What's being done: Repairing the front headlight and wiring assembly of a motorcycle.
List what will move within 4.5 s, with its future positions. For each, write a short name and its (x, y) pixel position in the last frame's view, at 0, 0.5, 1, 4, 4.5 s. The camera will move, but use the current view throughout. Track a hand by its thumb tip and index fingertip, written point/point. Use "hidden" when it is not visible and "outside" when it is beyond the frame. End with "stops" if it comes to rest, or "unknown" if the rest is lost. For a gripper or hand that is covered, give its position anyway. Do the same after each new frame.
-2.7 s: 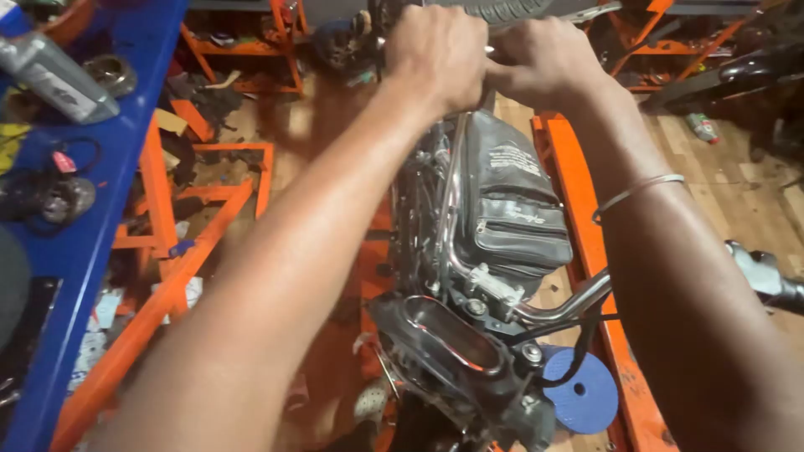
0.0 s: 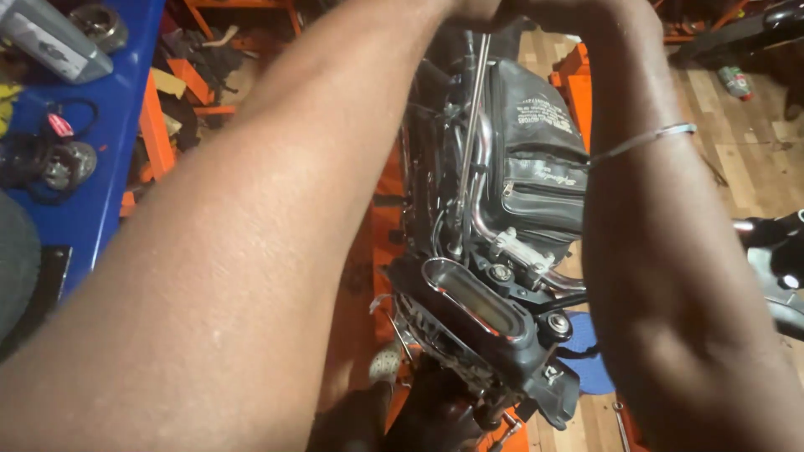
T-handle socket wrench: (474, 126) (483, 140) (504, 132) hidden hidden
left hand: (354, 191)/(351, 169) (456, 126)/(452, 104) (451, 62)/(450, 48) unknown

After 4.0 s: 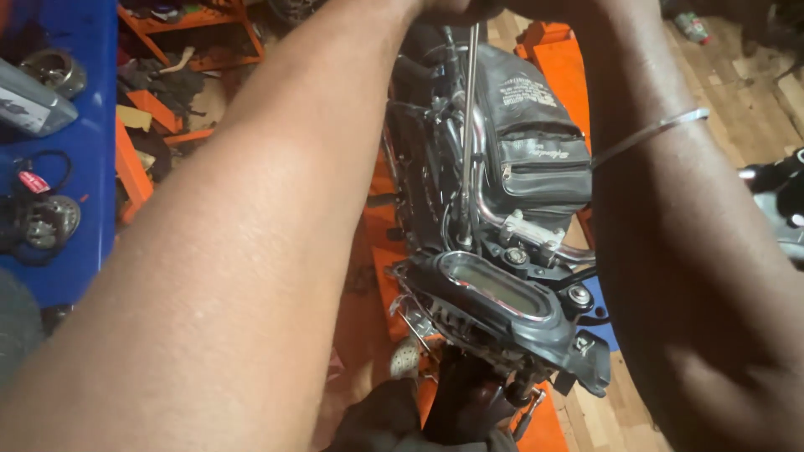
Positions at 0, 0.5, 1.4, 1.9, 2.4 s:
T-handle socket wrench: hidden hidden (623, 29) (747, 134) (738, 186)

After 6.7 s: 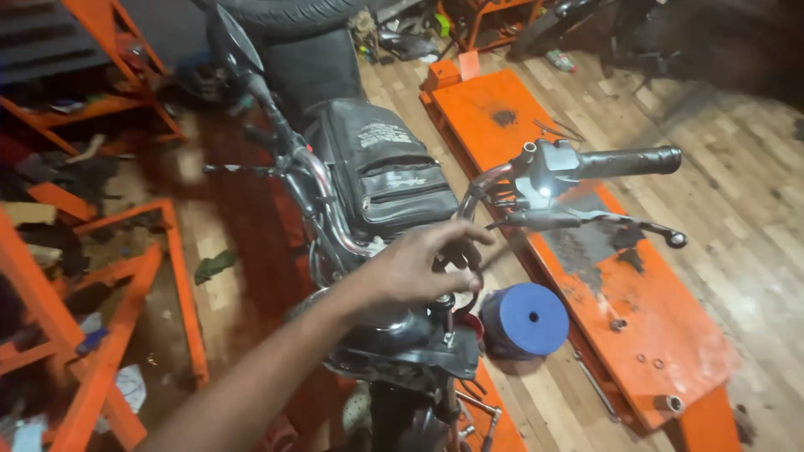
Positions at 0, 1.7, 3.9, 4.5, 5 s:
T-handle socket wrench: (565, 195) (424, 139) (428, 192) (357, 161) (274, 158)
left hand: (482, 291)/(501, 249) (430, 240)/(427, 239) unknown
right hand: (728, 64)/(677, 56) (429, 6)/(460, 41) (449, 111)/(458, 107) (346, 80)/(378, 89) (222, 86)/(252, 78)

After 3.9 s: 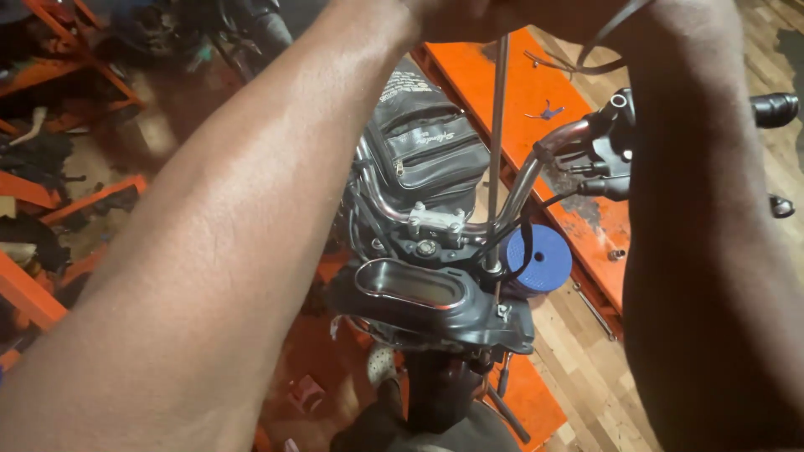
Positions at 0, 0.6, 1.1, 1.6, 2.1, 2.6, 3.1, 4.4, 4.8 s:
T-handle socket wrench: (498, 138) (463, 107) (336, 106) (345, 95) (352, 89) (359, 82) (352, 95) (353, 104) (357, 105)
motorcycle handlebar and front assembly: (436, 222) (436, 222) (436, 222) (436, 222) (436, 222) (436, 222) (436, 222) (441, 243) (428, 222)
right hand: (532, 36)/(538, 32) outside/(483, 7) (265, 10)/outside outside (375, 76)/(376, 52) outside (302, 7)/(325, 6) (420, 172)/(408, 164) (409, 190)/(407, 173)

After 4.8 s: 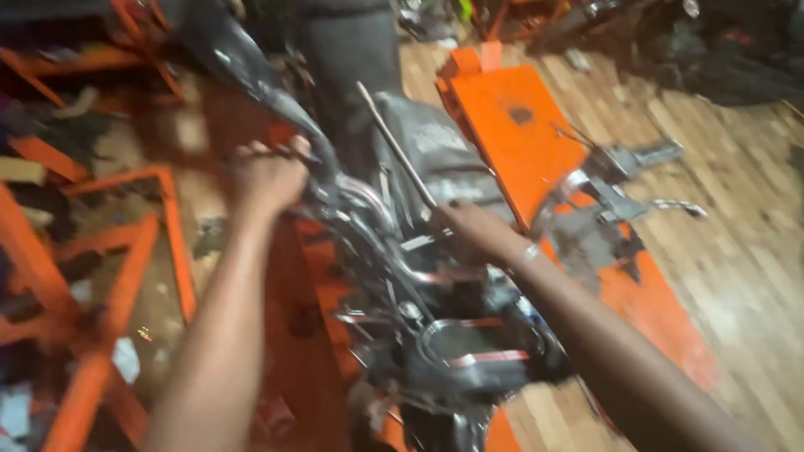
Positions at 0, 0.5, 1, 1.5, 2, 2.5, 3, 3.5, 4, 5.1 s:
T-handle socket wrench: (402, 157) (412, 202) stops
motorcycle handlebar and front assembly: (450, 279) (461, 283) (417, 261) (449, 263) (463, 314) (494, 344) (455, 324) (484, 318) (489, 347) (496, 390)
left hand: (294, 163)/(291, 159) (288, 218)/(263, 195) (293, 234)/(282, 212) (334, 413)/(310, 393) outside outside outside outside/(487, 447) (490, 449)/(485, 436) outside
right hand: (440, 248)/(440, 230) (488, 267)/(484, 226) outside/(493, 434) (484, 448)/(480, 431) (519, 353)/(510, 339) (545, 353)/(529, 346) (548, 355)/(535, 346) (524, 329)/(514, 320) outside/(560, 447) outside

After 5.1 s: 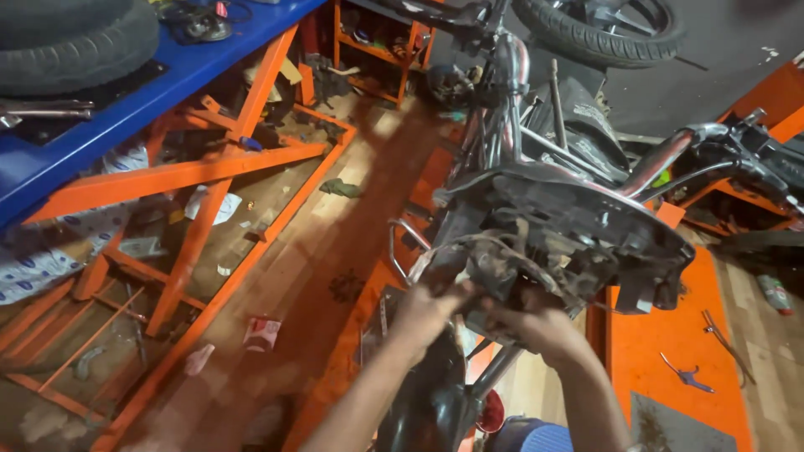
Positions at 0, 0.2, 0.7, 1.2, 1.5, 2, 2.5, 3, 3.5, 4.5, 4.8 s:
motorcycle handlebar and front assembly: (559, 173) (569, 170) (574, 178) (573, 177) (582, 165) stops
wiring lead with white connector: (462, 279) (464, 281) (477, 293) (511, 316) (488, 329) (483, 318) (477, 313) (469, 307) (465, 299) (481, 313) (480, 326)
left hand: (470, 290)/(461, 275) (472, 291)/(470, 279) (470, 298)/(476, 290) (468, 290)/(460, 285) (457, 282)/(459, 272) (481, 287)/(476, 265) (506, 297)/(480, 247) (486, 279)/(484, 254) (479, 270)/(481, 255) (504, 272)/(499, 249) (487, 310)/(475, 289)
right hand: (485, 307)/(484, 305) (491, 299)/(495, 294) (506, 316)/(520, 304) (480, 316)/(486, 310) (508, 303)/(529, 286) (502, 305)/(512, 299) (502, 313)/(514, 301) (539, 288)/(546, 278) (527, 282)/(533, 275) (494, 325)/(494, 319) (514, 305)/(519, 305)

